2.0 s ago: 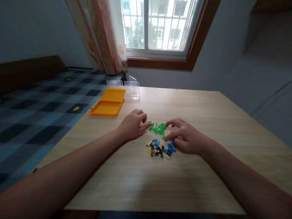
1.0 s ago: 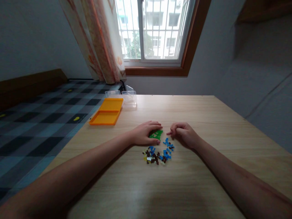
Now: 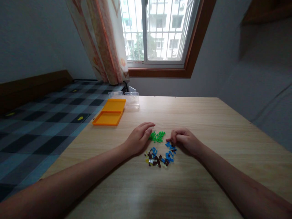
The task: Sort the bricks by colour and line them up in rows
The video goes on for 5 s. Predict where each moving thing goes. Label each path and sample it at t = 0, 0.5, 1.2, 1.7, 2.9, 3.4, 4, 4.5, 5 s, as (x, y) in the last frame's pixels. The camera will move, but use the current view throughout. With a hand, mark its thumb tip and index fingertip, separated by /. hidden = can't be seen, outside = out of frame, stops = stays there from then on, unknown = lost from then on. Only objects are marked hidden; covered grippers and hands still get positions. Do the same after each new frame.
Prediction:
pile of mixed blue, brown and yellow bricks: (161, 156) (159, 158) (165, 161) (167, 168) stops
left hand: (151, 129)/(156, 127) (150, 137)/(154, 144) (172, 146)/(173, 157) (177, 157)/(179, 171) (126, 122)/(128, 120) (105, 125)/(109, 123) (106, 125)/(111, 119) (147, 124)/(145, 126) (151, 131)/(145, 129)
right hand: (174, 141)/(175, 144) (164, 146)/(165, 152) (183, 127)/(182, 127) (181, 129)/(178, 129) (179, 128)/(175, 129) (179, 128)/(175, 128) (179, 128)/(174, 129) (176, 129)/(170, 130) (164, 121)/(159, 125)

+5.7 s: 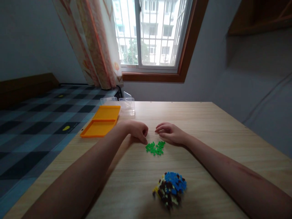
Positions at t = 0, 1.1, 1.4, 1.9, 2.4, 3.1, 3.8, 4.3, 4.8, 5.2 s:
small green brick: hidden (147, 144) (148, 139) (150, 132) (150, 132) (150, 130) (150, 129) hidden hidden hidden
small green brick: hidden hidden hidden (155, 143) (154, 138) (158, 130) (156, 127) (154, 125) (152, 122) (152, 121)
left hand: (146, 144)/(143, 138) (148, 141)/(144, 139) (149, 138)/(144, 137) (150, 131)/(145, 133) (151, 133)/(145, 135) (147, 124)/(146, 124) (149, 129)/(150, 129) (149, 122)/(149, 122) stops
right hand: (160, 134)/(155, 134) (156, 136)/(151, 129) (162, 132)/(155, 131) (162, 140)/(155, 144) (162, 134)/(155, 137) (163, 131)/(158, 132) (157, 127)/(156, 129) (154, 122)/(152, 124) stops

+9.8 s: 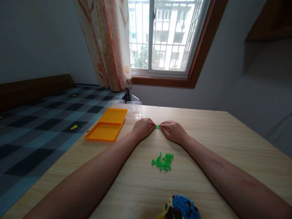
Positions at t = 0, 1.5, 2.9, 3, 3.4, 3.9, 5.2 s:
left hand: (155, 126)/(155, 127) (155, 123)/(151, 127) (157, 125)/(150, 130) (158, 128)/(148, 132) (156, 142)/(147, 136) (157, 140)/(148, 137) (159, 140)/(149, 136)
right hand: (162, 128)/(158, 129) (153, 159)/(162, 151) (161, 140)/(168, 140) (160, 140)/(169, 140) (160, 142)/(169, 140) (160, 142)/(169, 140) (169, 153)/(175, 146)

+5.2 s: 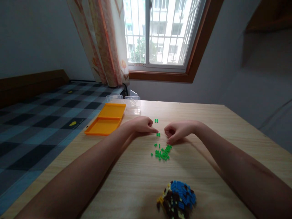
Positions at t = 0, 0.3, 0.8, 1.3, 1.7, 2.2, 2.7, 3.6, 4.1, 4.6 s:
small green brick: hidden hidden hidden (170, 139) (166, 128) (165, 133) (165, 129) (161, 124) stops
left hand: (158, 133)/(147, 130) (158, 133)/(147, 130) (158, 133)/(147, 130) (157, 133)/(147, 130) (157, 133)/(147, 130) (157, 133)/(148, 130) (157, 131)/(147, 131) (153, 121)/(148, 129) (149, 121)/(152, 119) (150, 121)/(154, 121)
right hand: (167, 144)/(172, 138) (168, 149)/(172, 140) (177, 150)/(173, 141) (173, 140)/(173, 140) (169, 130)/(168, 131) (167, 134)/(165, 133) (169, 126)/(165, 126) (163, 124)/(159, 125) (161, 121)/(159, 122) (161, 122)/(158, 123)

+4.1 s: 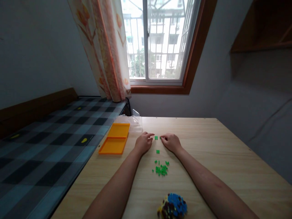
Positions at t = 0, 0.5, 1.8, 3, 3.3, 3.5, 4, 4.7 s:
small green brick: (159, 152) (159, 152) (159, 152) (159, 152) (159, 152) (159, 152) (159, 151) (163, 140)
right hand: (162, 137)/(160, 138) (162, 139)/(160, 139) (161, 140)/(159, 140) (161, 139)/(159, 140) (161, 139)/(159, 140) (161, 142)/(159, 142) (162, 151)/(161, 151) (164, 141)/(163, 143)

